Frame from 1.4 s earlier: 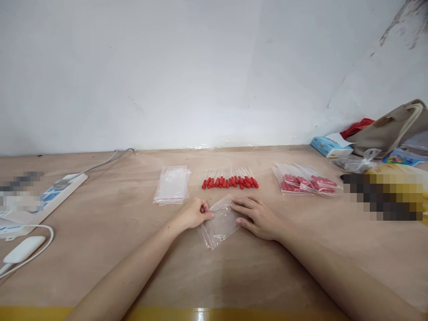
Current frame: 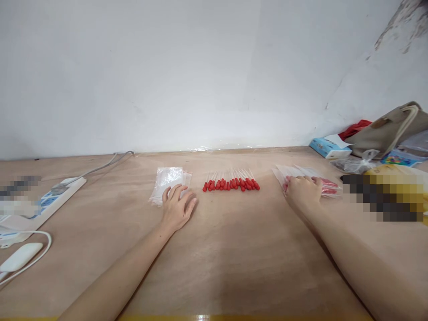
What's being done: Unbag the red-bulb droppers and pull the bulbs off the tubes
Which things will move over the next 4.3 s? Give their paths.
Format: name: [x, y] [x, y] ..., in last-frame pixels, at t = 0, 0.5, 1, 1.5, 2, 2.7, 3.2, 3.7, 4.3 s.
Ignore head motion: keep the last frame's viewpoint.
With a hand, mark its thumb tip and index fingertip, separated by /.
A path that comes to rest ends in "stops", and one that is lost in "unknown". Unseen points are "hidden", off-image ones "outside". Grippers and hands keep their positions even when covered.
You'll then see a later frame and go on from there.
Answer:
clear zip bag for droppers: [296, 179] [260, 184] [222, 224] [218, 223] [218, 225] [217, 221] stops
left hand: [194, 199]/[193, 194] [199, 200]/[202, 193] [212, 215]/[213, 204] [213, 212]/[218, 205] [223, 211]/[231, 214] [215, 208]/[224, 209] [216, 235]/[218, 209] [218, 228]/[219, 206] [218, 228]/[219, 206]
right hand: [290, 183]/[291, 186] [285, 162]/[285, 172] [234, 213]/[232, 208] [230, 214]/[234, 205] [225, 218]/[234, 204] [231, 217]/[227, 219] [226, 224]/[225, 222] [225, 229]/[225, 220] [227, 222]/[224, 220]

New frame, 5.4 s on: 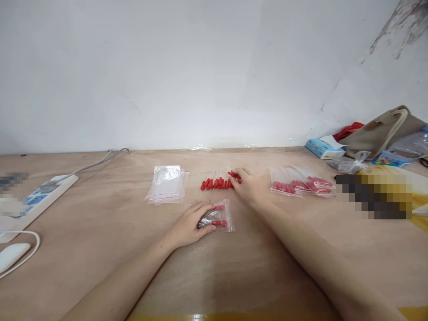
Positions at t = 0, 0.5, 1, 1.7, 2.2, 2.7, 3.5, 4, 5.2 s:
clear zip bag for droppers: [215, 217] [216, 216] [216, 217] [216, 218] [216, 220] [219, 221] [220, 222] [218, 222] [167, 182]
bunch of red-bulb droppers: [215, 217] [216, 216] [217, 216] [216, 216] [220, 218] [247, 199] [240, 179] hidden hidden
left hand: [216, 227]/[219, 207] [216, 227]/[219, 208] [216, 229]/[219, 207] [217, 230]/[218, 206] [216, 232]/[218, 206] [215, 235]/[226, 218] [215, 237]/[226, 221] [215, 234]/[222, 211] [156, 189]/[150, 182]
right hand: [232, 177]/[230, 176] [238, 174]/[239, 174] [239, 203]/[239, 204] [228, 218]/[224, 212] [230, 222]/[226, 216] [259, 191]/[256, 188] [239, 183]/[235, 176] [232, 236]/[225, 225] [284, 188]/[280, 188]

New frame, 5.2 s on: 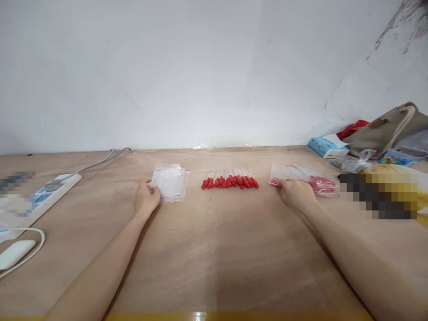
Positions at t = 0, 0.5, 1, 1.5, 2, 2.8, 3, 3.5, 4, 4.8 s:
clear zip bag for droppers: [285, 177] [256, 181] [219, 219] [219, 220] [217, 222] [213, 226] [212, 226] [213, 226] [217, 219] [219, 218]
bunch of red-bulb droppers: hidden hidden hidden hidden hidden hidden hidden hidden [220, 215] [233, 208]
left hand: [157, 188]/[151, 181] [166, 181]/[163, 177] [212, 219]/[216, 205] [220, 212]/[232, 209] [225, 213]/[227, 216] [220, 215]/[225, 222] [214, 211]/[225, 215] [215, 236]/[218, 212] [219, 224]/[222, 206] [220, 224]/[221, 207]
right hand: [286, 187]/[281, 187] [279, 171]/[280, 170] [231, 213]/[232, 205] [226, 217]/[234, 204] [228, 214]/[230, 212] [231, 217]/[227, 222] [234, 224]/[232, 228] [227, 221]/[221, 219] [227, 227]/[227, 217] [241, 209]/[242, 202]

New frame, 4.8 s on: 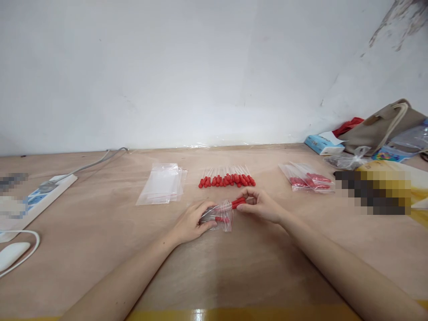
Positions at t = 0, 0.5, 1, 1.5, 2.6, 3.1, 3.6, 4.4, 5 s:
clear zip bag for droppers: [215, 217] [215, 216] [216, 216] [216, 215] [217, 218] [214, 217] [214, 217] [222, 212] [266, 172]
bunch of red-bulb droppers: [230, 206] [237, 168] [223, 177] hidden hidden hidden hidden hidden hidden
bunch of red-bulb droppers: [217, 218] [215, 215] [215, 214] [215, 213] [252, 179] [235, 170] [232, 176] hidden hidden
left hand: [217, 222]/[219, 205] [216, 223]/[219, 206] [217, 223]/[219, 208] [216, 222]/[217, 204] [212, 211]/[220, 213] [223, 173]/[219, 177] [213, 178]/[208, 179] [213, 227]/[217, 205] [212, 180]/[208, 175]
right hand: [238, 207]/[239, 200] [240, 169]/[241, 164] [218, 179]/[216, 173] [232, 215]/[230, 211] [267, 173]/[264, 171] [238, 171]/[231, 167] [231, 180]/[229, 179] [233, 201]/[237, 205] [268, 180]/[280, 172]

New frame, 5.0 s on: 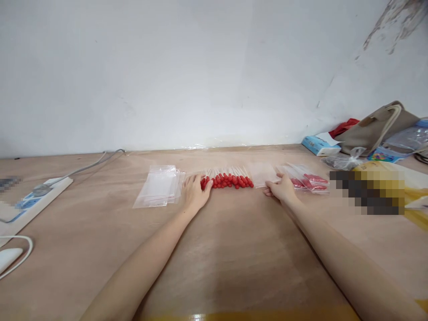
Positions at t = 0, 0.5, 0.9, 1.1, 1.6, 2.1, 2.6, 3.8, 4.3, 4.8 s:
clear zip bag for droppers: [311, 178] [311, 178] [308, 177] [304, 171] [222, 223] [214, 226] stops
left hand: [210, 182]/[206, 177] [212, 182]/[209, 176] [211, 188]/[209, 180] [212, 189]/[205, 176] [174, 202]/[181, 195] [213, 223]/[218, 212] [224, 217]/[229, 219] [217, 209]/[223, 204] [216, 207]/[221, 206] [216, 207]/[221, 207]
right hand: [266, 181]/[278, 173] [278, 173]/[288, 170] [305, 178]/[308, 179] [314, 168]/[316, 166] [229, 196]/[233, 205] [225, 220]/[226, 206] [222, 224]/[228, 207] [228, 227]/[226, 205] [227, 224]/[226, 206] [230, 223]/[224, 207]

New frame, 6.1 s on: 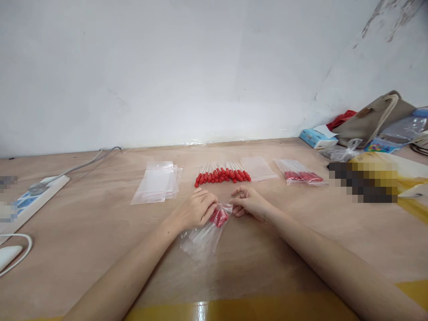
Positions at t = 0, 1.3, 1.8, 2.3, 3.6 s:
clear zip bag for droppers: [207, 229] [226, 209] [224, 209] stops
bunch of red-bulb droppers: hidden [215, 205] [164, 173] [192, 177] [193, 178]
left hand: [216, 205]/[215, 207] [215, 211]/[215, 207] [162, 174]/[156, 170] [192, 183]/[193, 182] [213, 216]/[214, 204]
right hand: [228, 202]/[233, 195] [233, 198]/[227, 197] [231, 198]/[229, 196] [227, 207]/[227, 206] [228, 223]/[229, 209]

